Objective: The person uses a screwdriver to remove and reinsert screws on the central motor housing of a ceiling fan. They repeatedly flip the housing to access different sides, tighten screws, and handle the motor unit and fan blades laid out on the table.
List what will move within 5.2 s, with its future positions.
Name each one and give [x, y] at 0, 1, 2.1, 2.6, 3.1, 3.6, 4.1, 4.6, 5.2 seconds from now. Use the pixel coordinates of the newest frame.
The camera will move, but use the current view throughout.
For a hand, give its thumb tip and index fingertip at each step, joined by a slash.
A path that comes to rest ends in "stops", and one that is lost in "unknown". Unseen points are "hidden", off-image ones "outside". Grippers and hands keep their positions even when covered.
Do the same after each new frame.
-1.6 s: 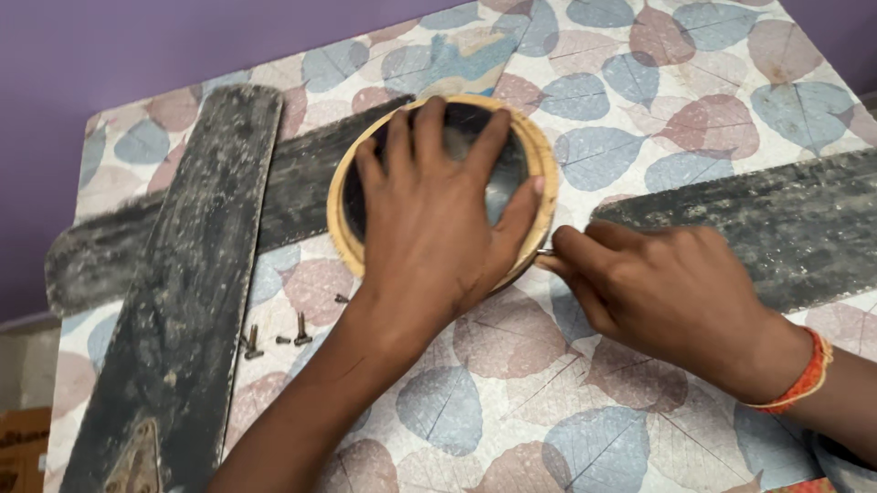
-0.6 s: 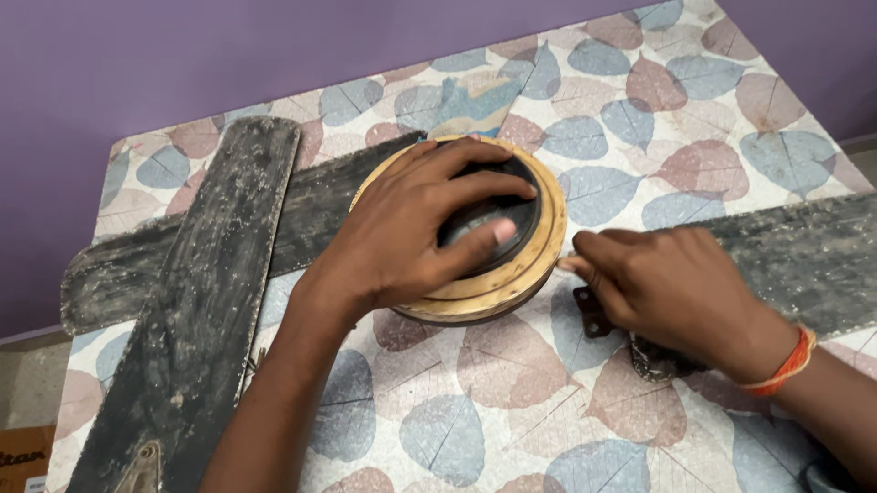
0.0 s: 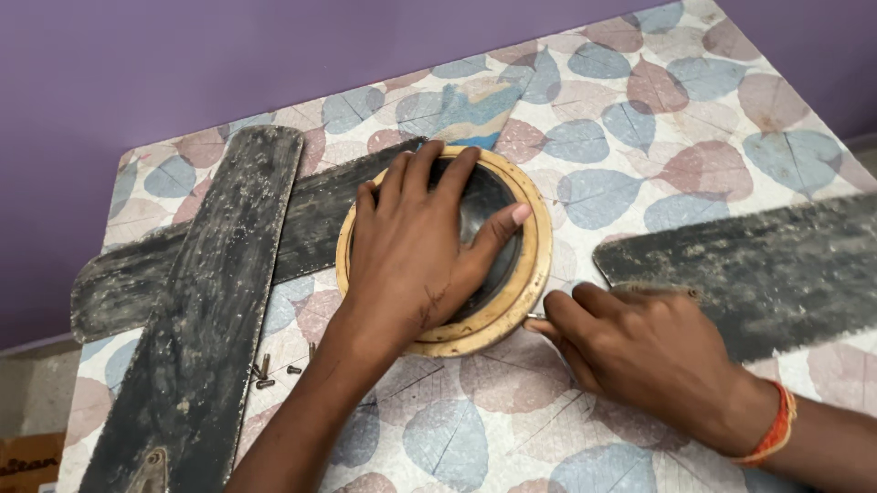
small blue-handled screwdriver: [541, 318] [575, 258] [563, 279] [565, 276] [557, 280] [557, 270] [546, 290] [552, 272] [546, 289]
left hand: [521, 209]/[463, 150] [520, 238]/[504, 174] [522, 216]/[483, 162] [518, 231]/[495, 180] [505, 244]/[502, 203] [490, 211]/[482, 177] [514, 225]/[477, 159] [508, 228]/[487, 172] [511, 244]/[506, 187]
right hand: [546, 330]/[575, 321] [568, 267]/[599, 273] [548, 290]/[591, 304] [550, 285]/[591, 303] [549, 292]/[578, 294] [546, 280]/[586, 303] [540, 302]/[569, 295] [547, 284]/[581, 282] [539, 299]/[576, 295]

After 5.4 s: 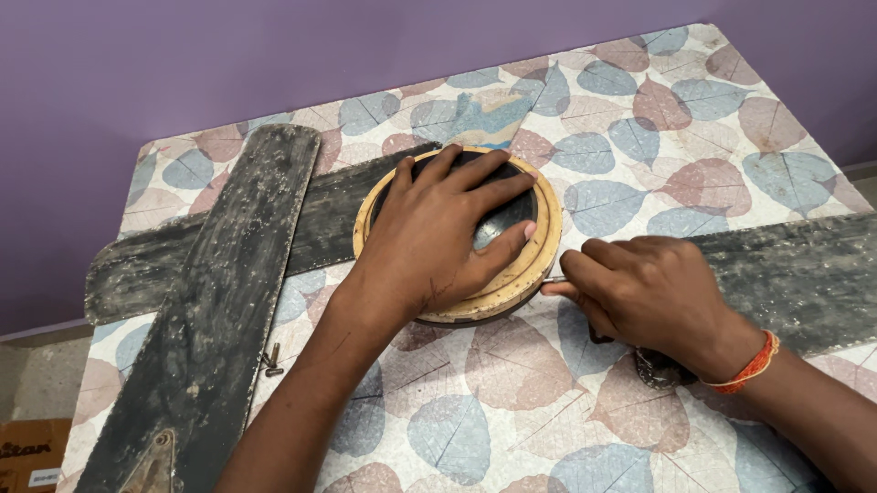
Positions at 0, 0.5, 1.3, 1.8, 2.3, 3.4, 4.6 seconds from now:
small blue-handled screwdriver: [559, 279] [561, 280] [574, 260] [561, 286] [557, 297] [552, 306] hidden
left hand: [525, 230]/[520, 180] [527, 231]/[522, 179] [537, 241]/[530, 192] [531, 240]/[526, 172] [550, 231]/[501, 157] [524, 231]/[485, 151] [515, 223]/[499, 158]
right hand: [550, 287]/[590, 280] [556, 289]/[588, 286] [571, 273]/[601, 272] [561, 297]/[588, 297] [557, 308]/[588, 308] [547, 317]/[577, 317] [573, 273]/[610, 305]

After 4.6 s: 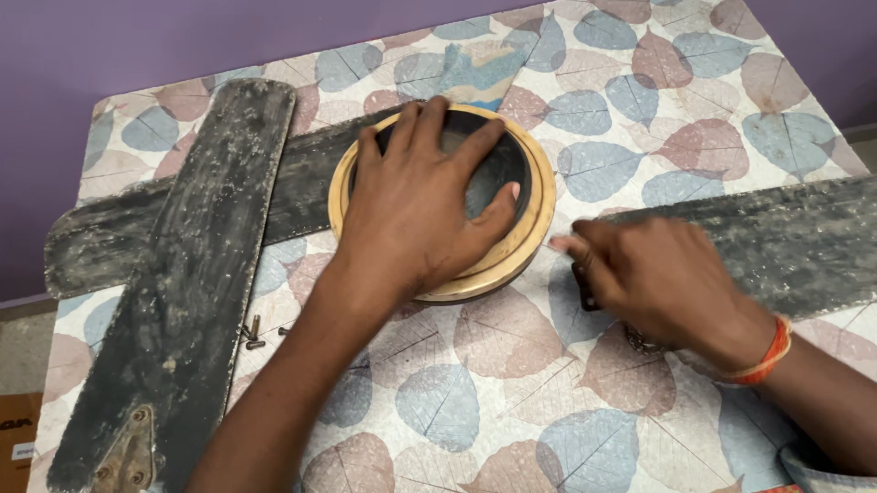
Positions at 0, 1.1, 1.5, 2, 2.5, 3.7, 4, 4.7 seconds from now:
round ceiling fan motor housing: [443, 203] [440, 202] [450, 203] [452, 203] [453, 203] [447, 198] [460, 193] [455, 190]
small blue-handled screwdriver: hidden [588, 267] [593, 251] [590, 236] [592, 251] [598, 238] [618, 224] [616, 236]
left hand: [506, 195]/[490, 124] [494, 193]/[507, 149] [520, 198]/[527, 151] [522, 205]/[530, 152] [524, 181]/[516, 132] [528, 160]/[503, 116] [550, 179]/[529, 136] [541, 168]/[516, 124]
right hand: [567, 246]/[605, 279] [551, 273]/[553, 241] [544, 265]/[564, 236] [526, 296]/[575, 151] [517, 299]/[565, 174] [536, 261]/[549, 187] [565, 238]/[565, 174] [555, 253]/[558, 186]

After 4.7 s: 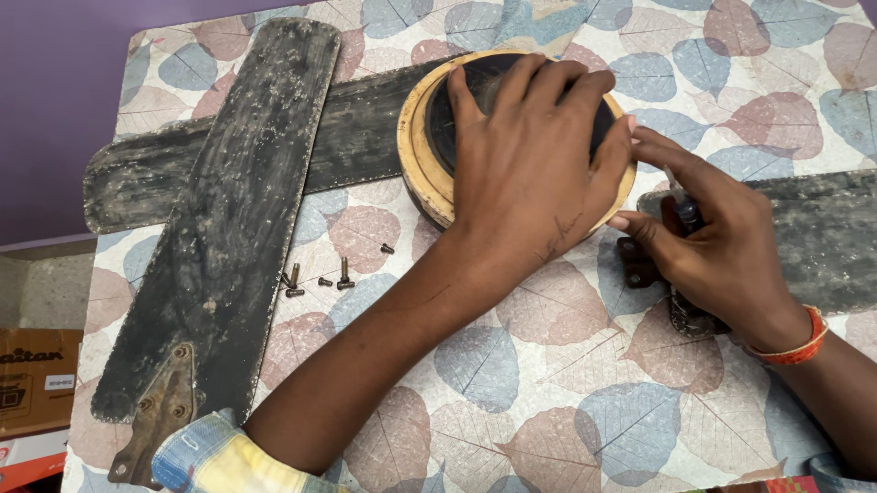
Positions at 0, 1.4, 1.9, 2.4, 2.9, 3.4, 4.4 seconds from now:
round ceiling fan motor housing: [517, 149] [515, 166] [511, 184] [510, 200] [478, 191] [488, 196] [494, 218]
small blue-handled screwdriver: [687, 208] [639, 168] [643, 184] [647, 190] [638, 210] [619, 218] [598, 208]
left hand: [620, 127]/[593, 79] [607, 152]/[612, 115] [432, 147]/[439, 141] [385, 154]/[445, 158] [342, 148]/[402, 155] [382, 168]/[428, 169] [427, 207]/[452, 153]
right hand: [615, 224]/[629, 151] [617, 154]/[600, 176] [604, 189]/[581, 177] [600, 204]/[585, 178] [597, 199]/[594, 160] [601, 201]/[582, 165] [571, 219]/[578, 185]

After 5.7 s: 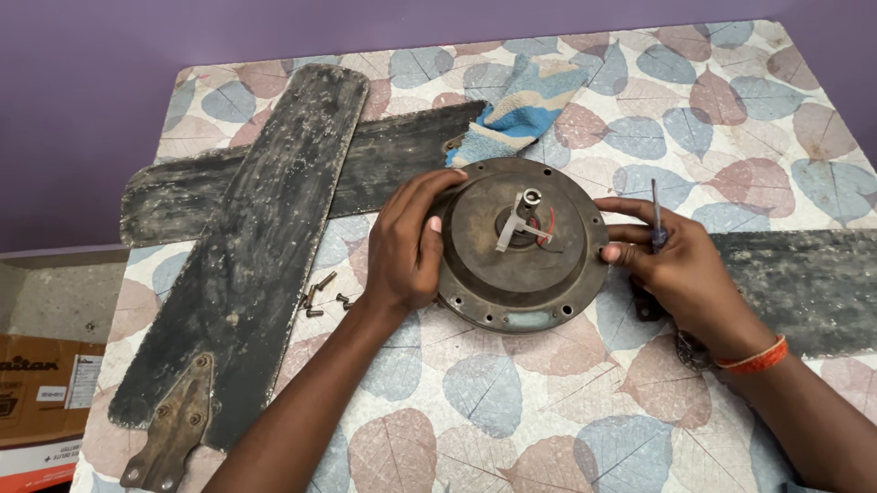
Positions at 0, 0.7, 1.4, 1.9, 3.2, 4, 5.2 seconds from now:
round ceiling fan motor housing: [518, 245] [509, 207] [499, 192] [501, 185] [499, 180] stops
small blue-handled screwdriver: [658, 230] [625, 166] [617, 264] [606, 284] [573, 275] [566, 275] [559, 265]
left hand: [438, 215]/[457, 176] [437, 194]/[439, 153] [523, 284]/[499, 175] [534, 276]/[512, 179] [527, 261]/[517, 189] [530, 266]/[522, 191] [531, 267]/[521, 200]
right hand: [599, 252]/[594, 207] [582, 178]/[571, 169] [604, 267]/[603, 250] [593, 290]/[591, 276] [573, 290]/[580, 282] [571, 288]/[566, 293] [563, 283]/[575, 278]

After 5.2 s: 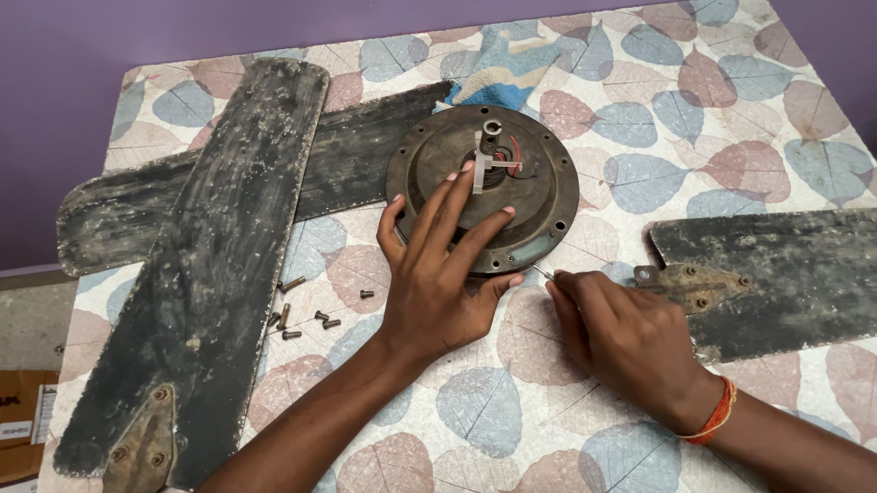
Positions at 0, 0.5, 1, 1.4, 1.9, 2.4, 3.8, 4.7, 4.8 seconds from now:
small blue-handled screwdriver: [552, 278] [552, 284] [568, 293] [551, 278] [551, 284] [554, 288] [569, 303] stops
left hand: [524, 284]/[510, 212] [529, 284]/[499, 190] [522, 280]/[486, 189] [521, 282]/[491, 192] [523, 285]/[488, 188] [521, 282]/[515, 206] [514, 274]/[517, 218] [517, 277]/[502, 199] [514, 280]/[497, 204]
right hand: [558, 298]/[570, 291] [558, 295]/[549, 295] [556, 304]/[564, 278] [559, 292]/[567, 274] [553, 296]/[559, 295] [553, 296]/[547, 298] [550, 302]/[543, 279] stops

